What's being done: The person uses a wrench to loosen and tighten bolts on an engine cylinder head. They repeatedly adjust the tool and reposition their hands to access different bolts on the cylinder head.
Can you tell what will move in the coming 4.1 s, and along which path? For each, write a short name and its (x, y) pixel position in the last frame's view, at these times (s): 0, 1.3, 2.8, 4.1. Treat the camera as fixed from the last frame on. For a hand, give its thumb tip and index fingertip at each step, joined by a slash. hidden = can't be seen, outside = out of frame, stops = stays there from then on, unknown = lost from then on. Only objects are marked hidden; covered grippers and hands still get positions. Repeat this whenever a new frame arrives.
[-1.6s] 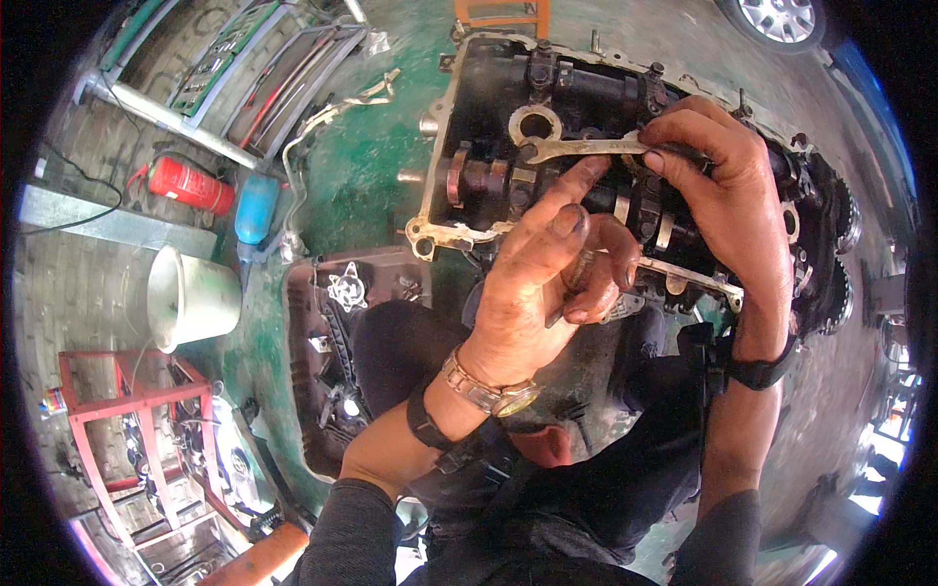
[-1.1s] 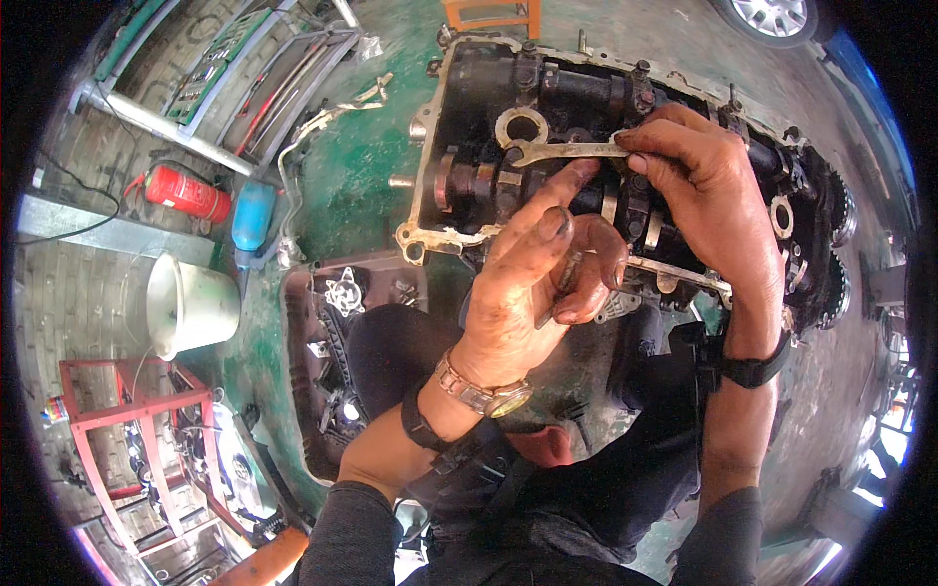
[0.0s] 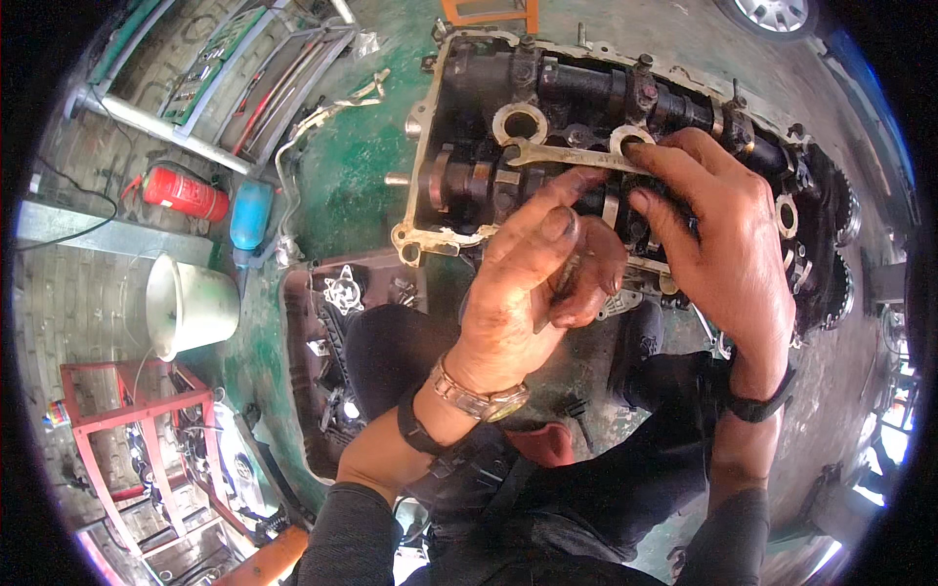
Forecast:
metal combination wrench: (589, 158) (570, 188) (539, 193) (513, 253)
left hand: (547, 199)/(607, 175) (580, 222)/(620, 215) (550, 226)/(598, 245) (468, 192)/(596, 246)
right hand: (656, 193)/(647, 153) (660, 296)/(613, 197) (481, 434)/(467, 355) (414, 438)/(442, 423)

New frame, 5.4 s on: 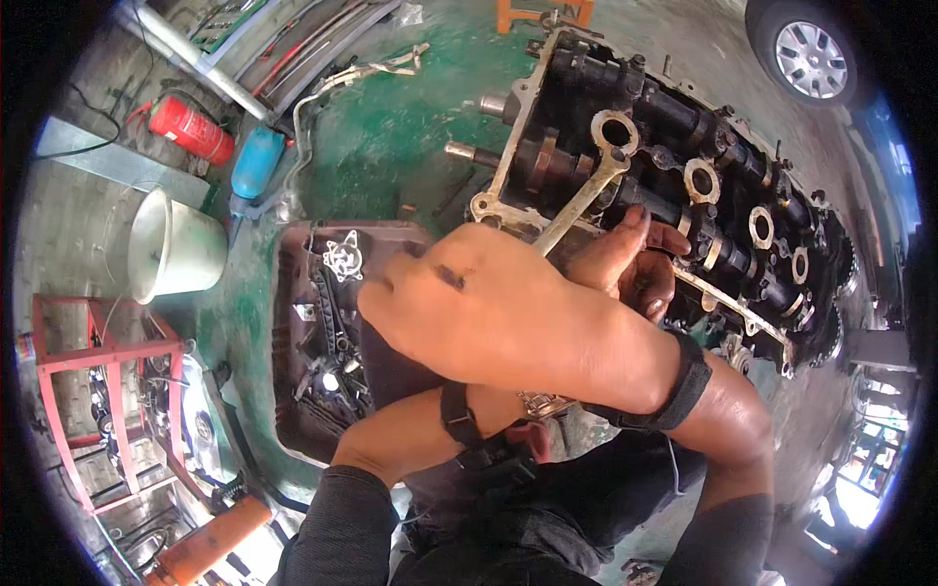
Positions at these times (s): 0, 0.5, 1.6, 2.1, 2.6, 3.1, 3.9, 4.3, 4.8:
metal combination wrench: (566, 218) (561, 197) hidden hidden (679, 249) (701, 291) (679, 280) (657, 280) (688, 276)
left hand: (610, 201)/(675, 249) (601, 208)/(662, 244) (560, 212)/(597, 229) (468, 196)/(485, 190) (560, 240)/(537, 187) (644, 235)/(610, 212) (609, 257)/(568, 217) (589, 228)/(606, 233) (666, 238)/(681, 245)
right hand: (428, 320)/(410, 304) (419, 275)/(399, 259) (414, 178)/(415, 170) (566, 327)/(616, 272) (656, 373)/(664, 311) (695, 345)/(698, 299) (676, 329)/(688, 291) (689, 330)/(705, 292) (719, 314)/(724, 294)

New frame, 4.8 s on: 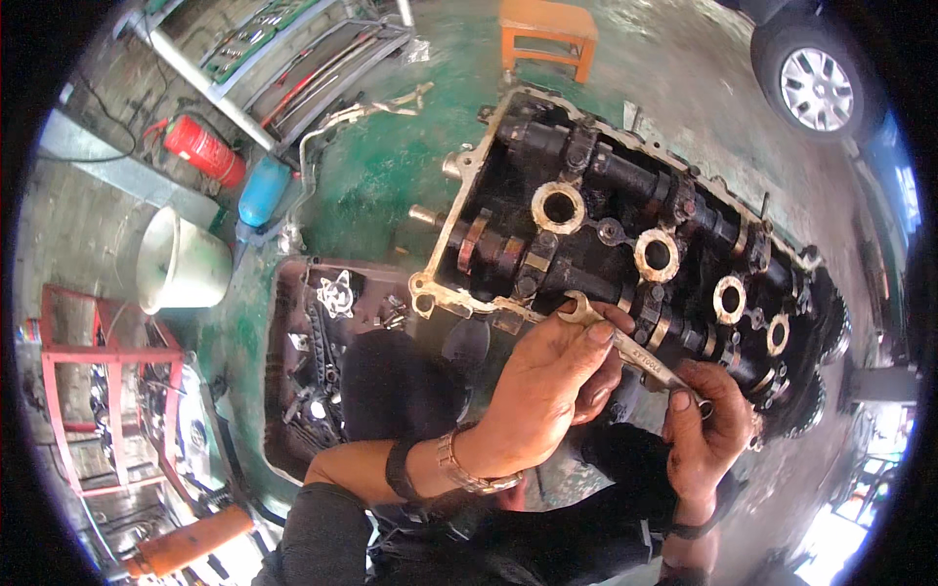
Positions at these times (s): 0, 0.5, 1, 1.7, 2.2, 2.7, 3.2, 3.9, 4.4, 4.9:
metal combination wrench: (636, 353) (622, 346) (592, 344) (505, 306) (500, 336) (490, 326) (443, 300) hidden hidden (539, 227)
left hand: (602, 321)/(628, 323) (580, 309)/(614, 317) (542, 328)/(561, 323) (454, 316)/(458, 248) (415, 293)/(438, 259) (456, 294)/(458, 265) (464, 258)/(496, 255) (422, 310)/(449, 310) (480, 259)/(510, 273) (482, 255)/(513, 275)
right hand: (674, 390)/(682, 369) (656, 384)/(662, 360) (615, 385)/(621, 355) (543, 440)/(551, 404) (482, 457)/(487, 431) (425, 467)/(450, 416) (347, 381)/(378, 358) (344, 244)/(359, 251) (448, 153)/(463, 111) (597, 179)/(647, 139)

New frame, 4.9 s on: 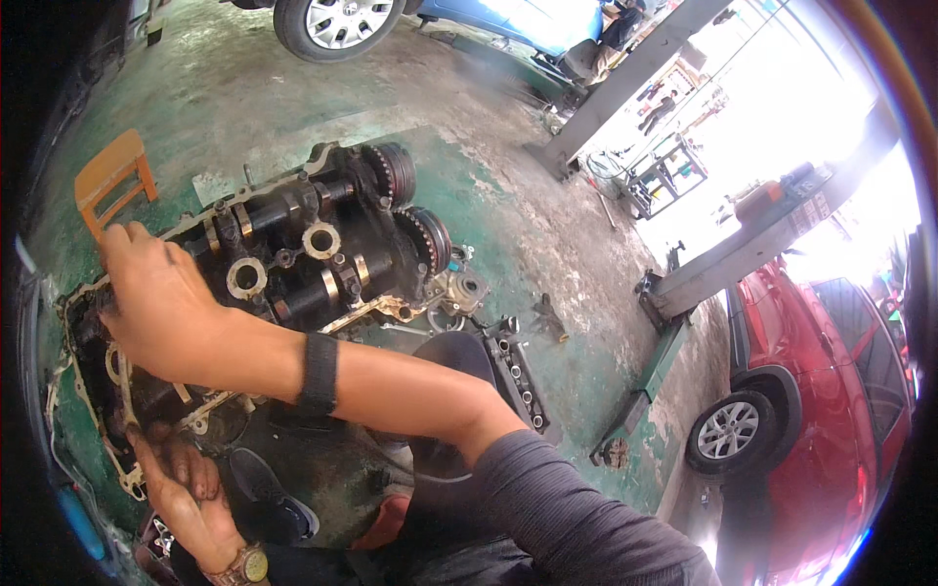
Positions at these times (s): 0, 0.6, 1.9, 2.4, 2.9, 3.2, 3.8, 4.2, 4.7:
metal combination wrench: (126, 384) (181, 431) (182, 477) (144, 439) (119, 407) (128, 376) (173, 472) (148, 477) hidden
left hand: (132, 431)/(156, 421) (125, 434)/(151, 431) (165, 428)/(190, 410) (155, 449)/(171, 427) (137, 433)/(161, 411) (135, 431)/(159, 411) (141, 454)/(164, 405) (131, 432)/(146, 399) (164, 507)/(166, 482)
right hand: (125, 316)/(124, 257) (255, 459)/(239, 441) (241, 543)/(230, 532) (119, 515)/(124, 508) (99, 337)/(89, 287) (132, 322)/(136, 269) (269, 528)/(260, 517) (197, 576)/(174, 554) (120, 532)/(104, 511)

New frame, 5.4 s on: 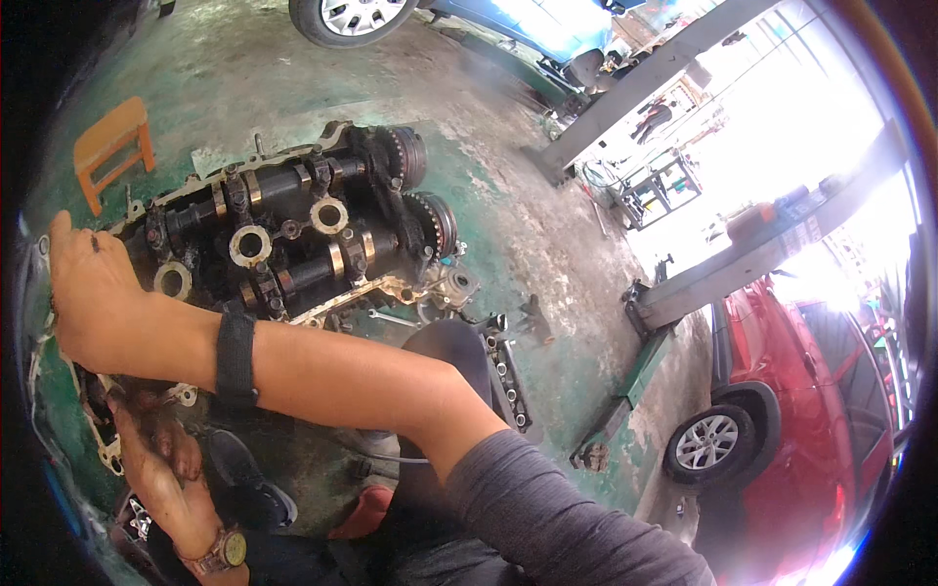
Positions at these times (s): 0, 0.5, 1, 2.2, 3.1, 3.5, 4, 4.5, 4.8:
metal combination wrench: hidden (112, 364) (147, 343) (196, 411) (127, 420) (80, 454) (103, 339) (130, 292) (150, 287)
left hand: (112, 402)/(142, 394) (115, 398)/(144, 395) (112, 402)/(150, 401) (198, 380)/(188, 360) (204, 368)/(186, 350) (180, 376)/(165, 354) (166, 367)/(194, 360) (158, 371)/(185, 361) (154, 370)/(177, 356)
right hand: (76, 313)/(68, 236) (102, 287)/(101, 244) (184, 314)/(196, 287) (296, 478)/(260, 469) (159, 518)/(154, 522) (85, 456)/(77, 447) (58, 332)/(41, 290) (85, 244)/(84, 208) (126, 221)/(136, 192)

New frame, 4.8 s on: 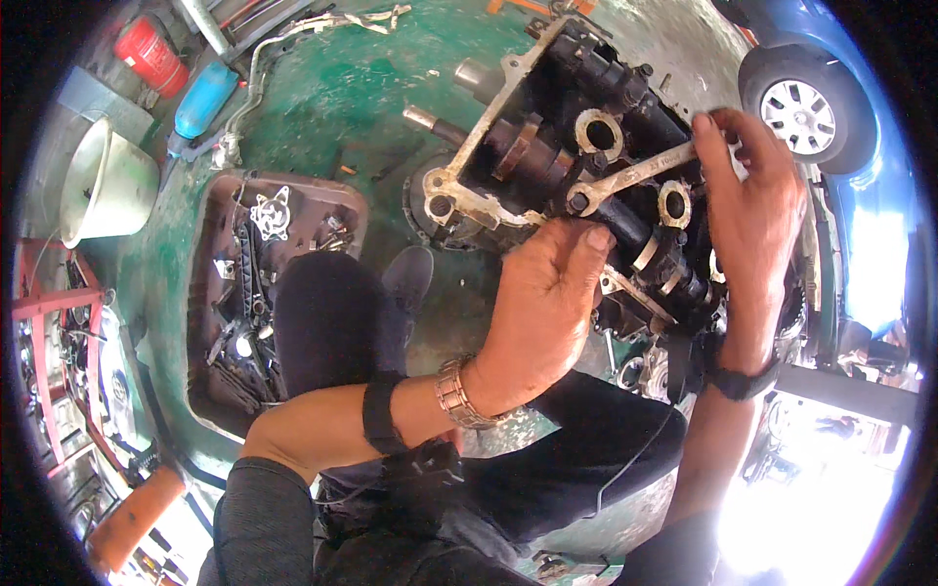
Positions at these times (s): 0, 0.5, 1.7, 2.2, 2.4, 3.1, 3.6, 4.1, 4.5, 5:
metal combination wrench: (645, 170) (619, 254) (397, 215) (384, 169) (394, 160) (424, 124) (444, 101) (530, 120) (633, 178) (641, 230)
left hand: (600, 225)/(615, 241) (594, 236)/(606, 246) (516, 190)/(529, 194) (516, 189)/(532, 190) (532, 215)/(523, 191) (500, 270)/(491, 189) (513, 207)/(530, 199) (531, 201)/(566, 221) (546, 199)/(588, 248) (538, 205)/(581, 254)
right hand: (704, 125)/(717, 118) (664, 328)/(692, 309) (331, 341)/(343, 334) (284, 266)/(291, 257) (278, 209)/(286, 198) (392, 41)/(397, 35) (490, 12)/(493, 6) (610, 57)/(616, 56) (704, 148)/(716, 143) (698, 271)/(725, 253)

